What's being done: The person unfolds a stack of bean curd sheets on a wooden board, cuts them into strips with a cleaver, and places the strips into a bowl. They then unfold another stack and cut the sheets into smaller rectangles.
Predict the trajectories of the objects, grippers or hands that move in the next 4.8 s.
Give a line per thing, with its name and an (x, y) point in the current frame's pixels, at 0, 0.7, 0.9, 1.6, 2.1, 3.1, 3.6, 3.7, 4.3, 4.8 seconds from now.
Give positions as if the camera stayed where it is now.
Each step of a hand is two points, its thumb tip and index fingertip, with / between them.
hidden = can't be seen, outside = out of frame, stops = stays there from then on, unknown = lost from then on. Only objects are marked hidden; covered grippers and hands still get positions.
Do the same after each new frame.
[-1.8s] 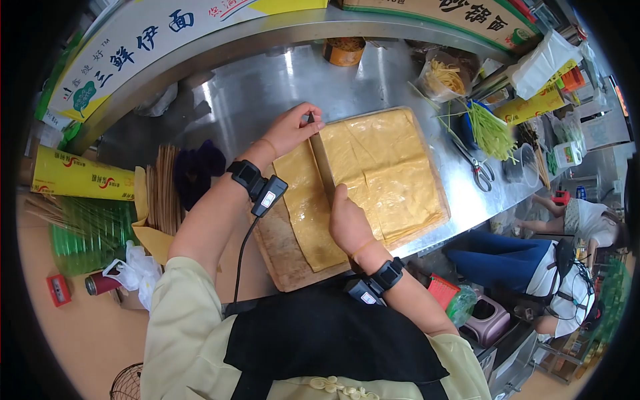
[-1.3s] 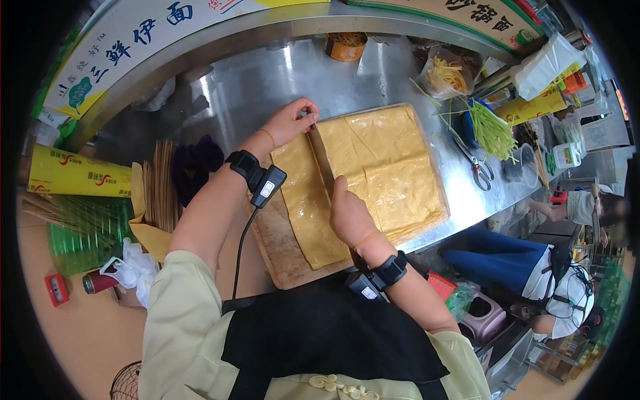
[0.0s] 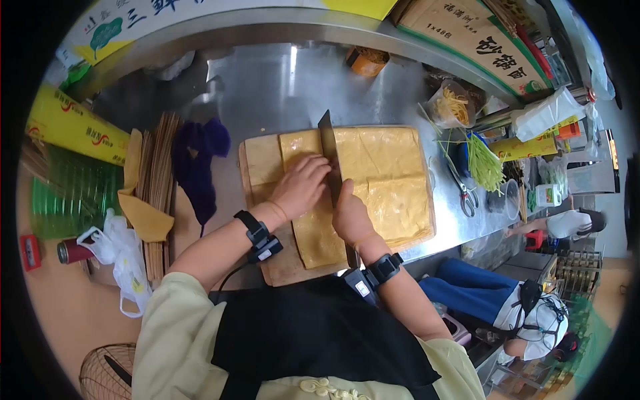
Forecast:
steel cleaver with wooden handle: (333, 168) (336, 181) (335, 167) (340, 187) (345, 214) (344, 218) (346, 232) (346, 233) (345, 231) (352, 272)
left hand: (322, 188)/(328, 166) (323, 200)/(321, 169) (318, 197)/(324, 172) (334, 120)/(337, 116) (342, 135)/(341, 126) (325, 182)/(328, 167) (323, 205)/(329, 185) (323, 207)/(329, 184) (325, 207)/(330, 182) (329, 180)/(340, 162)
right hand: (340, 205)/(349, 184) (343, 218)/(349, 204) (341, 200)/(347, 189) (351, 225)/(353, 212) (356, 260)/(362, 243) (354, 263)/(360, 249) (353, 277)/(361, 266) (354, 277)/(362, 267) (353, 277)/(360, 266) (364, 315)/(370, 304)

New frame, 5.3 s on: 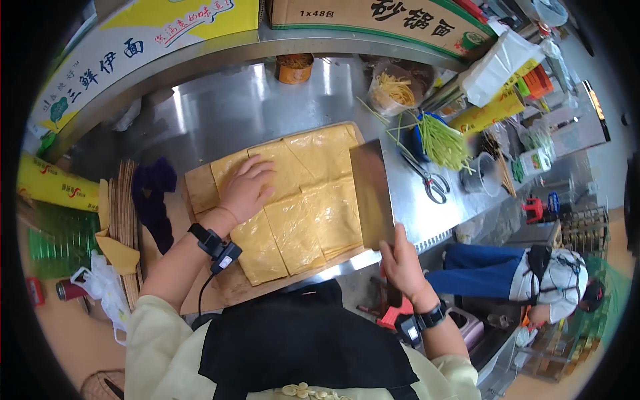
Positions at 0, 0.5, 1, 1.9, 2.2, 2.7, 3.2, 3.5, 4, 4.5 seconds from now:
steel cleaver with wooden handle: (374, 202) (349, 149) (342, 156) (341, 157) (341, 157) (342, 156) (341, 155) (341, 158) stops
left hand: (270, 191)/(274, 177) (318, 176)/(320, 158) (298, 158)/(298, 137) (290, 159)/(292, 141) (296, 140)/(298, 126) (330, 108)/(331, 106) (324, 110)/(326, 115) (334, 113)/(331, 118) (336, 115)/(334, 124) (326, 179)/(324, 152)
right hand: (382, 244)/(388, 231) (361, 187)/(362, 172) (355, 191)/(356, 179) (353, 193)/(354, 181) (352, 191)/(353, 180) (354, 191)/(354, 178) (352, 194)/(353, 181) (351, 194)/(353, 178) (352, 196)/(354, 180) (349, 194)/(351, 176)

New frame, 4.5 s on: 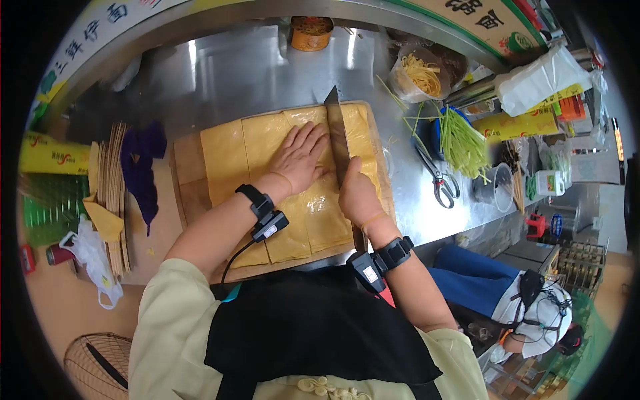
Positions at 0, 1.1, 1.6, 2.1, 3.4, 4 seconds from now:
steel cleaver with wooden handle: (339, 145) (354, 215) (358, 224) (358, 223) (403, 183) (403, 183)
left hand: (325, 164)/(326, 133) (325, 168)/(326, 135) (362, 179)/(372, 157) (358, 175)/(366, 151) (217, 226)/(203, 210) (215, 141)/(216, 118)
right hand: (348, 186)/(354, 165) (362, 263)/(371, 245) (364, 268)/(368, 252) (361, 263)/(369, 248) (337, 161)/(331, 145) (260, 244)/(255, 236)

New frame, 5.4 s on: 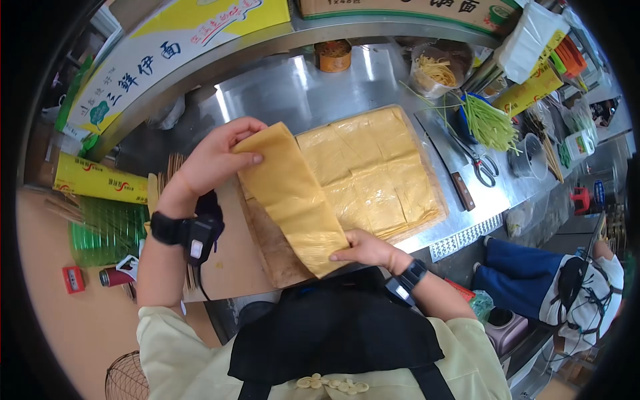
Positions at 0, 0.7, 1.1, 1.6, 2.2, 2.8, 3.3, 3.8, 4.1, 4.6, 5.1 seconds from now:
steel cleaver with wooden handle: (445, 163) (445, 163) (445, 163) (445, 163) (445, 163) (445, 163) (445, 163) (445, 163) (445, 163) (440, 156) (459, 154)
long stacked strip of yellow bean curd sheets: (294, 198) (333, 194) (333, 194) (331, 191) (326, 209) (279, 208) stops
left hand: (264, 160)/(271, 137) (312, 143)/(315, 132) (311, 142)/(311, 127) (309, 142)/(308, 133) (290, 180)/(293, 170) (213, 228)/(209, 219) (230, 238)/(220, 232) (308, 215)/(314, 191) (319, 213)/(322, 189) (327, 209)/(327, 187) (322, 208)/(322, 189)
right hand: (330, 258)/(322, 248) (350, 239)/(352, 228) (352, 238)/(362, 234) (354, 241)/(369, 231) (354, 248)/(369, 233) (329, 201)/(331, 184) (311, 187)/(316, 169) (320, 183)/(318, 167) (396, 178)/(395, 165) (455, 188)/(455, 172) (460, 193)/(465, 186)

